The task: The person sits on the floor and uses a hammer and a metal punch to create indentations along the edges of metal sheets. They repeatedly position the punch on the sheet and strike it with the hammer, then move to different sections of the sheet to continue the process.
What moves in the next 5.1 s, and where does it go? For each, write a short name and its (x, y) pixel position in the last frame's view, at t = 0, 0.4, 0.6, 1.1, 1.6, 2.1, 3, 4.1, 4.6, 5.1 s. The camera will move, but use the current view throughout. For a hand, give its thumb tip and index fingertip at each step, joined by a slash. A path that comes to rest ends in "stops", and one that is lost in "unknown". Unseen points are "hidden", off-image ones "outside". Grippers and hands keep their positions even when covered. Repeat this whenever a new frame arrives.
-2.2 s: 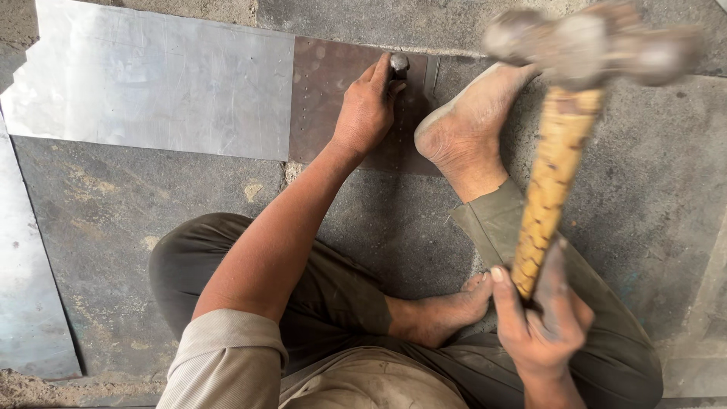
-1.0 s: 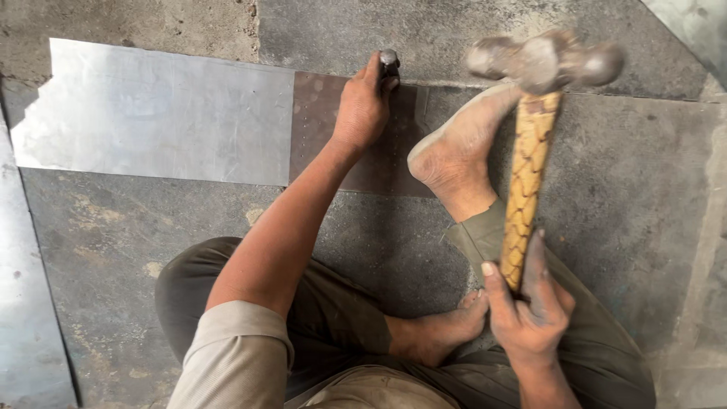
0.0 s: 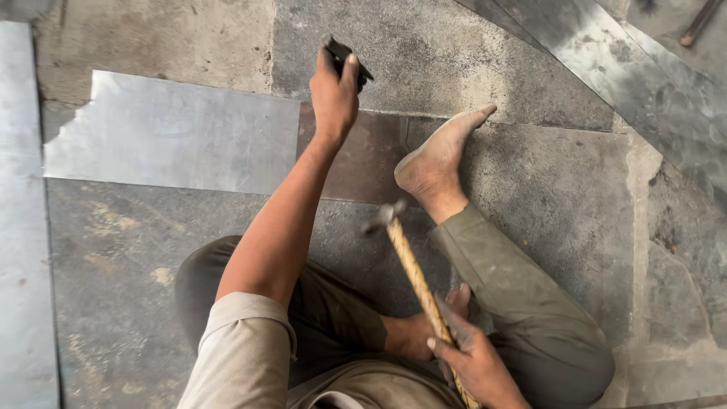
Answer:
ball-peen hammer with yellow patterned handle: (418, 284) (410, 315) (414, 319) (422, 341) (422, 341) (422, 341) (467, 222) (484, 183) (452, 192) (429, 193)
dark metal punch: (346, 59) (272, 115) (238, 146) (268, 103) (265, 102) (257, 112) hidden hidden hidden hidden
long grey metal sheet with jagged ends: (227, 141) (227, 141) (227, 141) (227, 141) (243, 146) (270, 129) (281, 128) (287, 133) (283, 135) (282, 137)
rusty brown template plate: (361, 156) (361, 156) (361, 156) (361, 156) (480, 149) (512, 178) stops
left hand: (356, 50)/(347, 55) (290, 108)/(292, 126) (253, 137)/(255, 151) (273, 103)/(272, 94) (277, 121)/(266, 96) (271, 120)/(258, 116) (399, 218)/(401, 190) (406, 178)/(405, 137) (384, 232)/(384, 200) (389, 234)/(391, 203)
right hand: (427, 345)/(429, 308) (428, 399)/(427, 350) outside/(442, 372) (349, 273)/(350, 223) (442, 189)/(475, 162) (410, 287)/(423, 255) (455, 222)/(457, 195) (467, 214)/(489, 188) (445, 219)/(458, 189) (430, 222)/(435, 191)

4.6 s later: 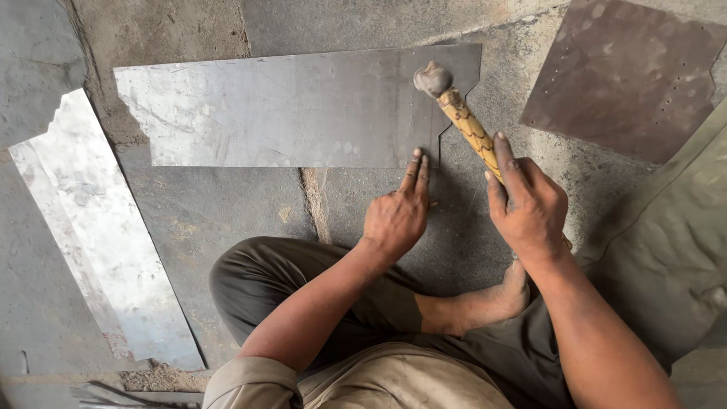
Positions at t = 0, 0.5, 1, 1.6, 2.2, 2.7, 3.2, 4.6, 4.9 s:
ball-peen hammer with yellow patterned handle: (482, 143) (467, 147) (468, 162) (474, 182) (504, 164) (501, 163) (502, 160) (507, 169) (510, 169)
dark metal punch: hidden hidden hidden hidden (365, 102) (383, 97) (384, 98) (392, 104) (392, 102)
left hand: (421, 198)/(418, 159) (428, 199)/(428, 160) (429, 200)/(428, 159) (429, 200)/(427, 159) (369, 98)/(374, 98) (391, 105)/(389, 93) (395, 103)/(391, 92) (405, 112)/(393, 97) (403, 111)/(391, 96)
right hand: (491, 175)/(499, 133) (479, 177)/(476, 137) (484, 188)/(480, 147) (489, 202)/(478, 165) (504, 189)/(509, 144) (502, 189)/(508, 144) (502, 188)/(509, 145) (502, 200)/(515, 158) (502, 201)/(521, 160)

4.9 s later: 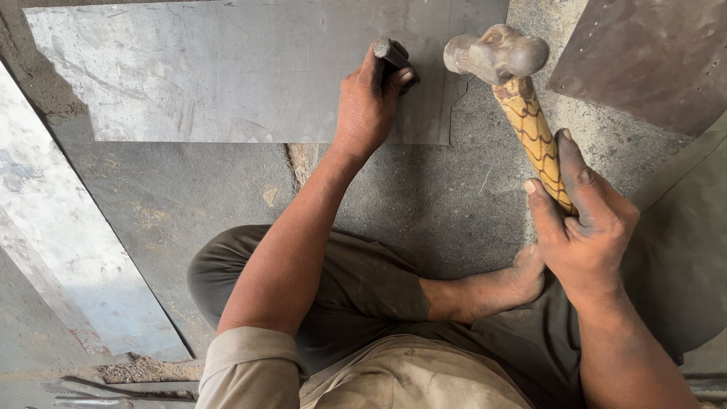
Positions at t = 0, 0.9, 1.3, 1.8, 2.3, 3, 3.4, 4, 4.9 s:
ball-peen hammer with yellow patterned handle: (536, 142) (512, 143) (491, 277) (473, 300) stops
dark metal punch: (396, 59) (417, 75) (324, 17) (193, 50) (192, 83) (191, 127) (308, 190) (251, 170) (280, 147)
long grey metal sheet with jagged ends: (268, 70) (268, 70) (268, 70) (268, 70) (211, 64) (407, 19) (504, 73) (510, 96) (519, 30)
rusty brown template plate: (647, 55) (647, 55) (647, 55) (660, 26) (523, 139) (515, 151) (502, 167) (502, 167) (508, 171)
left hand: (409, 70)/(395, 51) (412, 84)/(410, 50) (324, 2)/(331, 17) (195, 40)/(209, 62) (52, 104)/(81, 118) (220, 117)/(216, 97) (333, 188)/(330, 178) (258, 145)/(253, 137) (303, 137)/(300, 145)
right hand: (531, 182)/(564, 136) (526, 181)/(536, 126) (477, 301)/(480, 259) (586, 73)/outside (508, 174)/(574, 114) (513, 155)/(596, 91) (531, 116)/(529, 90) (548, 87)/(617, 27) (527, 156)/(597, 85)

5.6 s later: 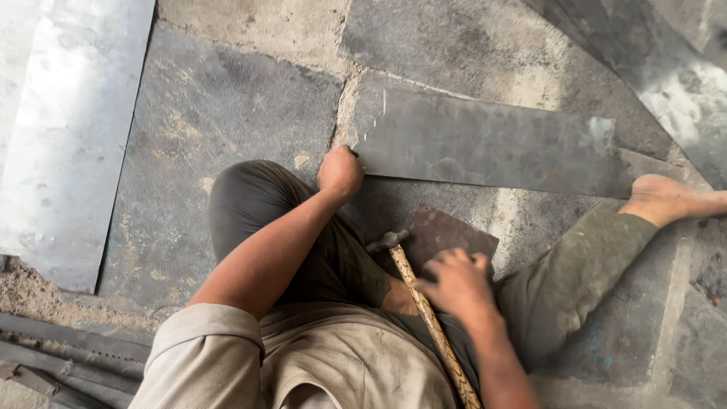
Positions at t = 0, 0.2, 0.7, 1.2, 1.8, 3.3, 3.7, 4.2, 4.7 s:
ball-peen hammer with yellow patterned handle: (427, 316) (424, 308) (460, 144) (426, 152) (421, 165) (425, 200) (431, 149) (437, 139) (433, 122)
left hand: (361, 165)/(349, 159) (369, 169)/(359, 165) (384, 210)/(388, 181) (390, 212)/(388, 184) (393, 212)/(389, 184) (394, 217)/(390, 193) (392, 213)/(388, 185) (390, 209)/(387, 181) (387, 197)/(383, 169)
right hand: (413, 284)/(431, 261) (396, 288)/(409, 271) (446, 177)/(470, 144) (426, 175)/(436, 142) (420, 185)/(429, 153) (421, 213)/(416, 183) (429, 167)/(436, 136) (431, 161)/(445, 132) (425, 140)/(439, 111)

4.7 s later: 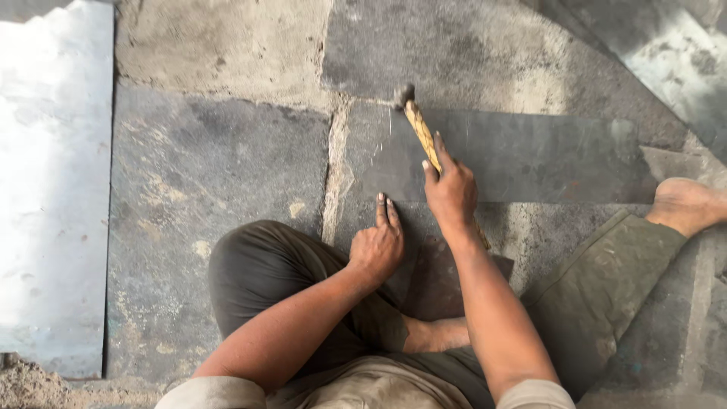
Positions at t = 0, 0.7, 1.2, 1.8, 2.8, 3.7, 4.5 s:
ball-peen hammer with yellow patterned handle: (434, 157) (411, 323) (403, 320) stops
dark metal punch: hidden (391, 197) (380, 187) (321, 146) hidden hidden hidden
long grey metal sheet with jagged ends: (511, 157) (504, 167) (511, 169) (556, 173) (507, 168) (501, 173) (506, 176)
rusty brown template plate: (443, 282) (443, 282) (459, 281) (466, 169) (428, 155) (431, 158) (441, 158)
left hand: (392, 231)/(384, 200) (398, 202)/(392, 195) (393, 191)/(383, 188) (334, 138)/(332, 136) (354, 184)/(364, 156) (364, 176)/(372, 163) (358, 187)/(354, 181)
right hand: (426, 168)/(437, 135) (404, 299)/(405, 281) (434, 263)/(459, 220) (589, 197)/(584, 180) (467, 216)/(524, 184) (471, 216)/(533, 192) (495, 223)/(532, 205)

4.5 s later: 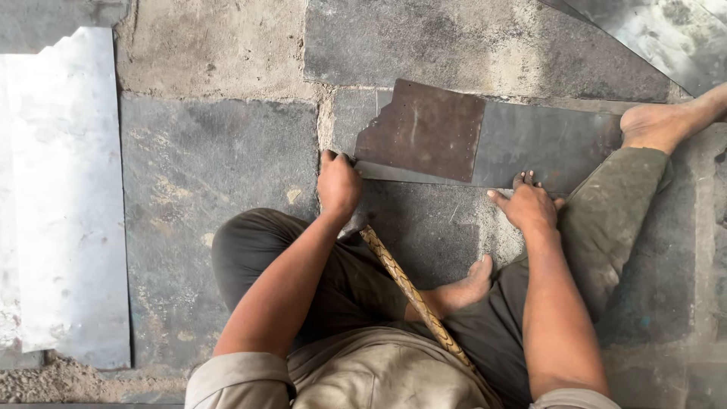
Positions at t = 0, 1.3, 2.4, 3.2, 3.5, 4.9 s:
left hand: (351, 170)/(347, 165) (347, 183)/(351, 154) (353, 172)/(360, 153) stops
right hand: (487, 191)/(522, 171) (465, 194)/(474, 158) (465, 197)/(477, 162) (472, 197)/(475, 159) stops

